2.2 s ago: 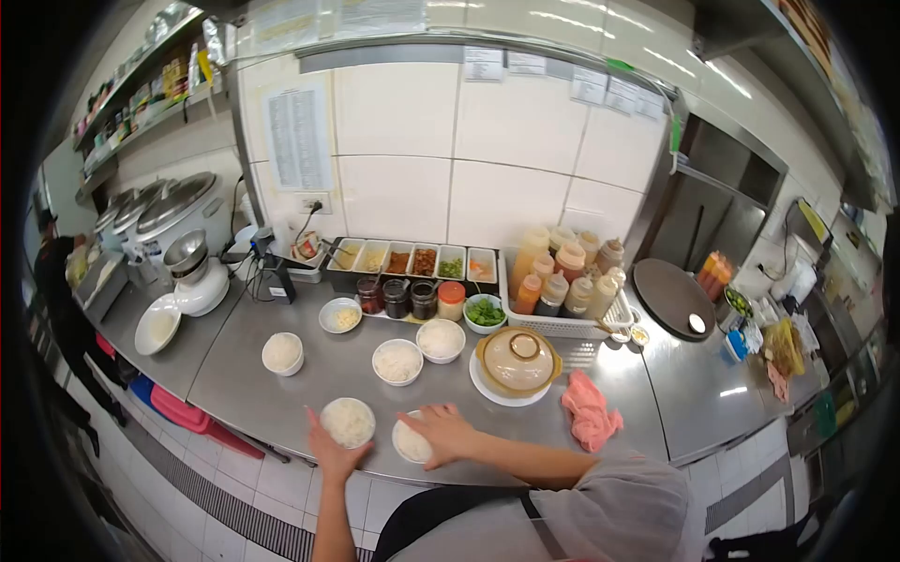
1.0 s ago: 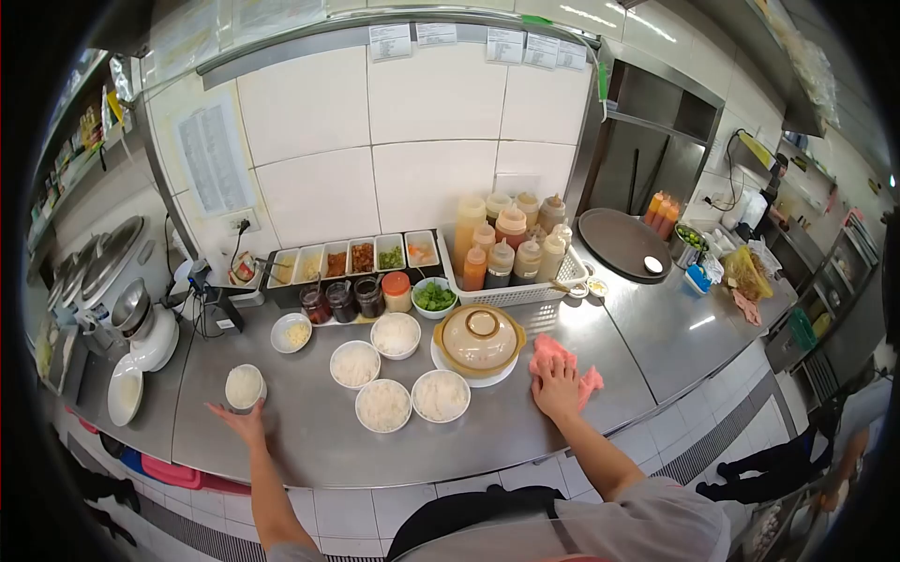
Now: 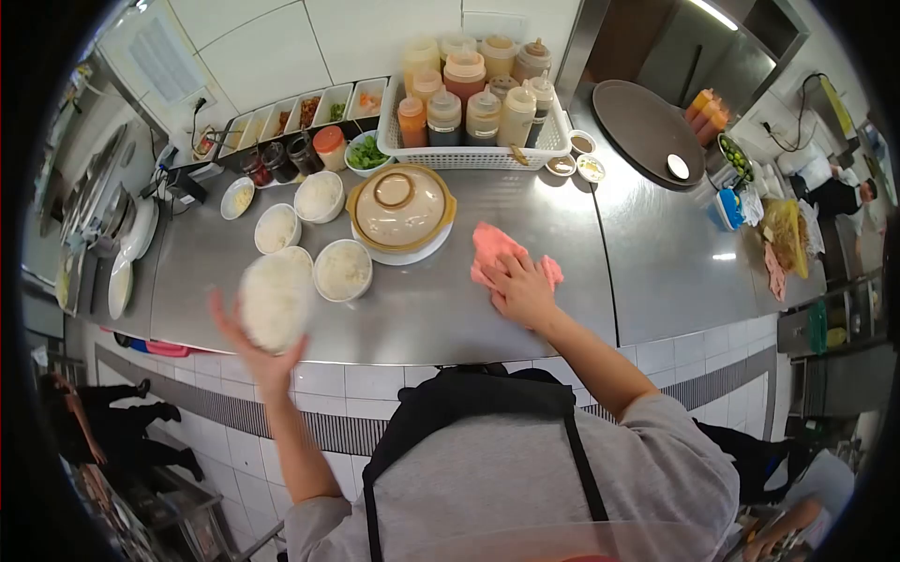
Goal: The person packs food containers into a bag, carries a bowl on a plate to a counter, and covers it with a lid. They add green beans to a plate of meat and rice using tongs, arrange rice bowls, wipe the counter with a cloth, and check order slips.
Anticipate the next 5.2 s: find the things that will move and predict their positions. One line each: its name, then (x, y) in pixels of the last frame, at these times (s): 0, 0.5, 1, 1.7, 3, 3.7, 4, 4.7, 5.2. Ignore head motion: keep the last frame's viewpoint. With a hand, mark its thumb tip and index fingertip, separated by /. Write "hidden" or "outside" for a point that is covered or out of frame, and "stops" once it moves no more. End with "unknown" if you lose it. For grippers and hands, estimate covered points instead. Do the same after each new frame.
white bowl of rice: (276, 302) (552, 219) stops
pink cloth: (509, 260) (596, 275) (580, 291) stops
steel bowl of green beans: (113, 211) (113, 211) (113, 211) (113, 211) (113, 211) (113, 211) (113, 212) (113, 265) (123, 276)
metal tongs: hidden hidden hidden hidden hidden (236, 133) (165, 140) (108, 270) (118, 275)
left hand: (306, 329)/(224, 288) (573, 240)/(525, 189) (409, 319)/(410, 334) (181, 407)/(198, 423) (187, 404)/(179, 400) (102, 286)/(106, 284) (105, 229)/(110, 228) (103, 285)/(105, 269) (114, 294)/(117, 282)
right hand: (500, 287)/(489, 267) (588, 303)/(585, 282) (496, 328)/(499, 323) (208, 387)/(206, 388) (232, 133)/(232, 124) (229, 146)/(245, 129) (159, 156)/(177, 137) (110, 275)/(109, 266) (115, 275)/(115, 266)

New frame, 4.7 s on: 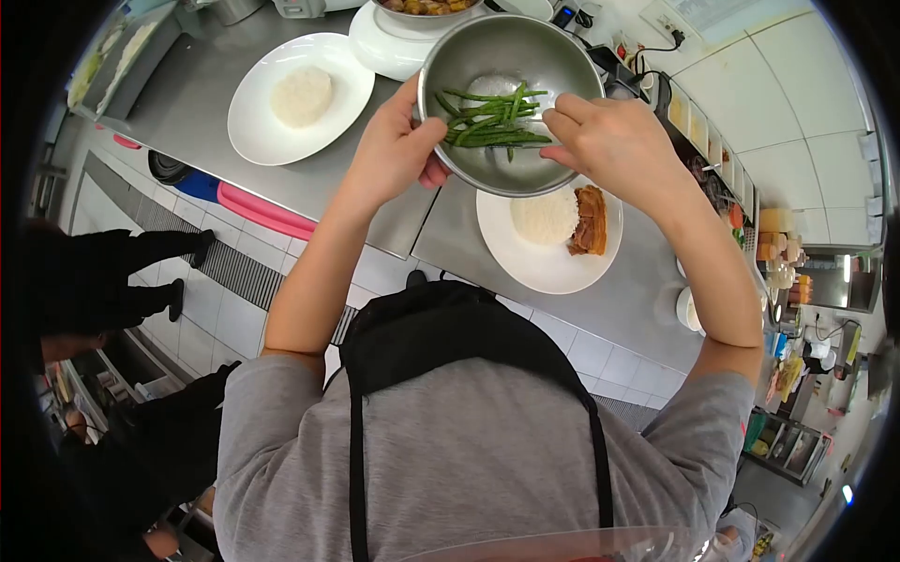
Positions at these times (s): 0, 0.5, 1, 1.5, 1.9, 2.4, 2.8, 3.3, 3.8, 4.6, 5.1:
steel bowl of green beans: (509, 104) (460, 125) (450, 130) (519, 144) (507, 143) (438, 128) (486, 139) (488, 143) outside outside outside
metal tongs: (532, 121) (609, 190) (603, 171) (532, 158) (548, 158) (588, 209) (546, 171) (535, 173) (640, 194) (647, 37) outside
small bunch of green beans: hidden (563, 178) (543, 212) stops
small bunch of green beans: hidden hidden hidden hidden (495, 162) (559, 208) stops
left hand: (437, 117)/(447, 77) (401, 142)/(407, 114) (387, 153)/(395, 121) (451, 159)/(459, 110) (443, 157)/(451, 114) (379, 153)/(384, 120) (417, 157)/(425, 117) (422, 161)/(429, 117) outside (403, 124)/(404, 136) (447, 215)/(448, 196)
right hand: (556, 148)/(572, 132) (635, 204)/(649, 191) (628, 194)/(644, 176) (552, 183)/(563, 161) (585, 178)/(597, 156) (603, 214)/(616, 210) (577, 185)/(598, 167) (571, 182)/(585, 167) (658, 209)/(669, 202) (647, 49)/(668, 35) outside

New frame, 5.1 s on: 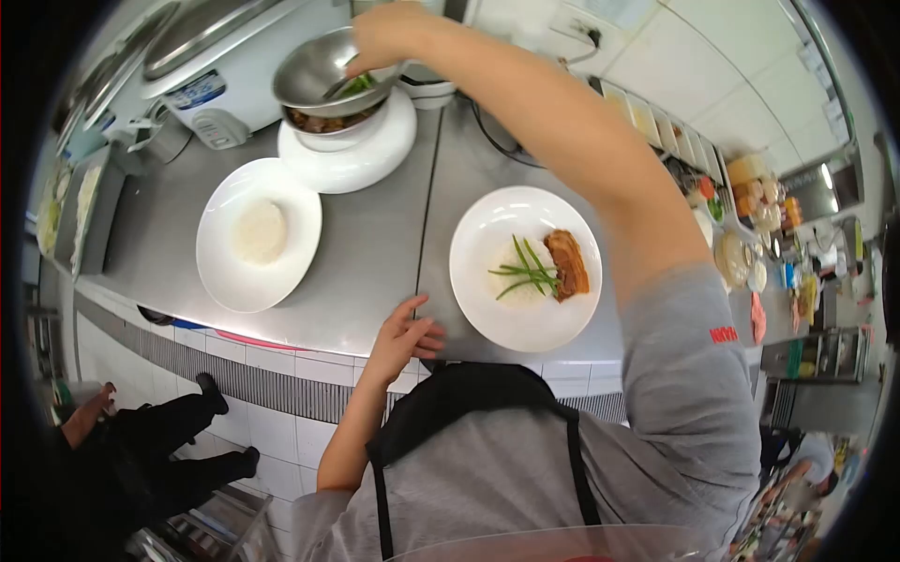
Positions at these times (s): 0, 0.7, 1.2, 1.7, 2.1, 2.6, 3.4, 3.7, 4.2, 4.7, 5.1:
pink cloth: (758, 318) (758, 318) (758, 318) (758, 318) (758, 318) (777, 314) (795, 326) (795, 326) (795, 326) (795, 326) (787, 323)
white plate of rice and meat: (526, 268) (539, 288) (681, 402) (735, 396) (757, 348) (749, 329) (740, 323) (741, 319) (747, 291) stops
small bunch of green beans: (516, 280) (531, 294) (680, 410) (737, 398) (758, 350) (752, 337) (743, 333) (744, 328) (750, 299) stops
small bunch of green beans: (532, 261) (539, 275) (687, 398) (741, 392) (761, 345) (754, 327) (745, 323) (746, 318) (751, 289) stops
left hand: (430, 318)/(425, 295) (492, 337)/(490, 309) (652, 436)/(656, 410) (719, 412)/(722, 396) (746, 365)/(745, 352) (744, 364)/(737, 349) (738, 359)/(730, 348) (739, 353)/(731, 342) (748, 323)/(741, 311) (739, 322)/(734, 320) (734, 314)/(729, 318)
right hand: (351, 66)/(371, 43) (720, 280)/(723, 271) (587, 498)/(589, 497) (656, 446)/(659, 443) (755, 369)/(757, 365) (769, 311)/(770, 309) (754, 291)/(771, 262) (757, 290)/(773, 263) (766, 299)/(779, 275) (774, 296)/(782, 285) (773, 303)/(770, 305)

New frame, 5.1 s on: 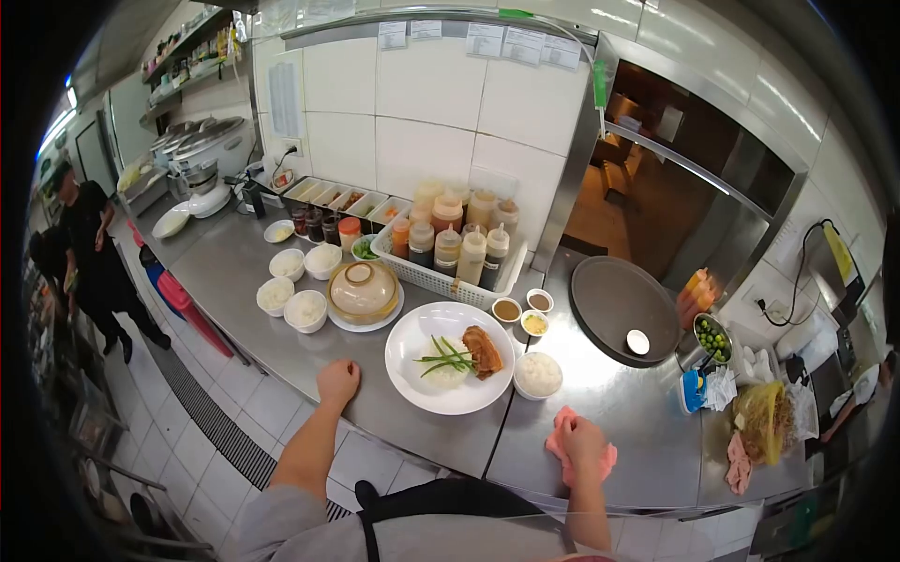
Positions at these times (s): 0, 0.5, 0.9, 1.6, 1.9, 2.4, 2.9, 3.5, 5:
pink cloth: (579, 447) (573, 441) (564, 434) (520, 418) (520, 418) (520, 418) (514, 438) (502, 440) (360, 338)
small wooden-handled sauce brush: (456, 285) (456, 285) (470, 293) (498, 306) (510, 312) (507, 327) stops
left hand: (355, 361)/(349, 366) (353, 361)/(349, 366) (353, 361)/(349, 367) (353, 360)/(348, 365) (356, 360)/(351, 365) (355, 360)/(349, 367) (356, 357)/(352, 362) (406, 315)/(414, 314) (378, 317)/(407, 317)
right hand: (571, 416)/(574, 425) (552, 403)/(563, 385) (553, 401)/(560, 393) (448, 286)/(452, 277) (512, 295)/(520, 298) (561, 346)/(571, 344) (533, 451)/(544, 438) (536, 440)/(552, 435) (388, 340)/(392, 335)

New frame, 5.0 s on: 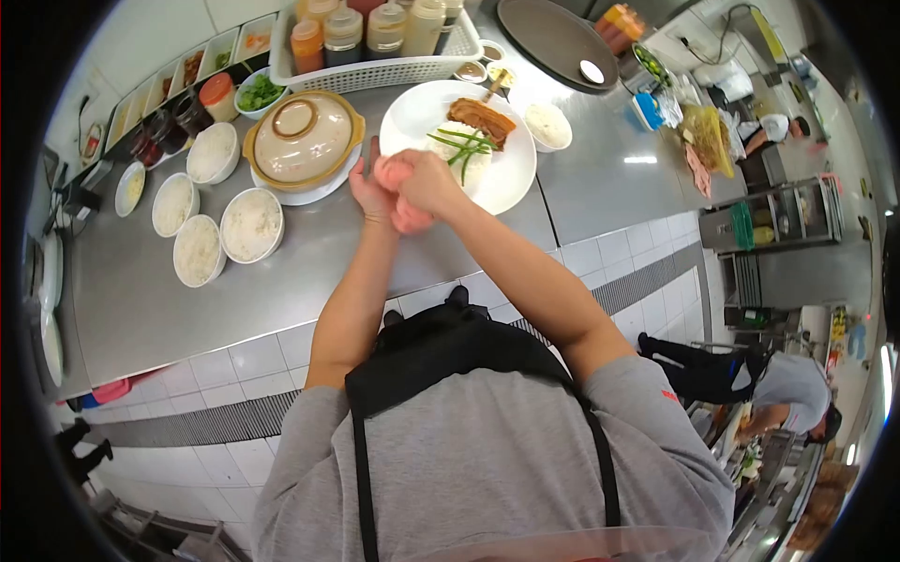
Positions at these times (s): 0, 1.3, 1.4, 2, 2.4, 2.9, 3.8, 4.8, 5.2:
pink cloth: (402, 192) (168, 341) (182, 332) (182, 340) stops
left hand: (356, 155)/(383, 132) (162, 329)/(135, 334) (177, 317)/(148, 324) (306, 242)/(237, 231) (511, 206)/(493, 148) (632, 240)/(643, 195) (626, 347)/(638, 329) (585, 242)/(587, 221) (555, 204)/(551, 215)
right hand: (398, 172)/(392, 163) (415, 281)/(403, 258) (420, 274)/(409, 243) (579, 196)/(597, 168) (650, 283)/(668, 270) (748, 389)/(752, 407) (540, 454)/(537, 454) (659, 220)/(650, 219) (653, 132)/(651, 131)

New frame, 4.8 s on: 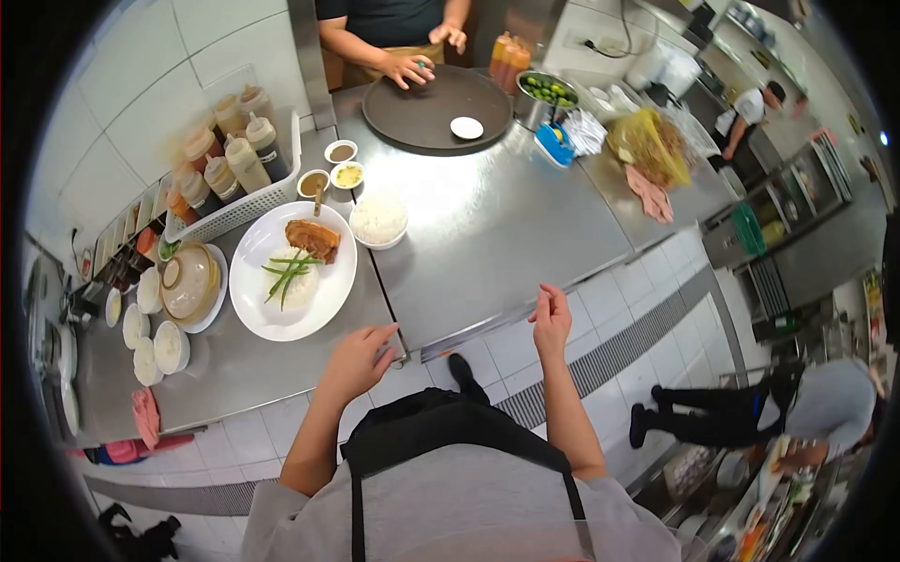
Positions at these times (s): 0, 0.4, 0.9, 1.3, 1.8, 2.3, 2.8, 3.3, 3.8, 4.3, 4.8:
thin black-handled utensil: hidden hidden (572, 87) (687, 115) hidden hidden hidden hidden hidden hidden hidden
white order slip: hidden hidden hidden hidden hidden (696, 8) (691, 51) (593, 217) (331, 474) (113, 358) hidden
left hand: (396, 350)/(398, 325) (394, 306)/(387, 319) (392, 304)/(386, 318) (389, 306)/(383, 319) (481, 350)/(487, 368) (599, 302)/(605, 315) (621, 307)/(625, 317) (558, 438)/(558, 439) (497, 535)/(498, 534) (357, 541)/(360, 540) (236, 544)/(239, 542)
right hand: (546, 289)/(537, 289) (538, 172)/(538, 171) (574, 70)/(577, 75) (704, 113)/(703, 107) (742, 67)/(743, 60) (687, 23)/(687, 14) (687, 54)/(689, 43) (584, 221)/(586, 223) (359, 464)/(357, 457) (114, 372)/(101, 362) (79, 397)/(67, 382)

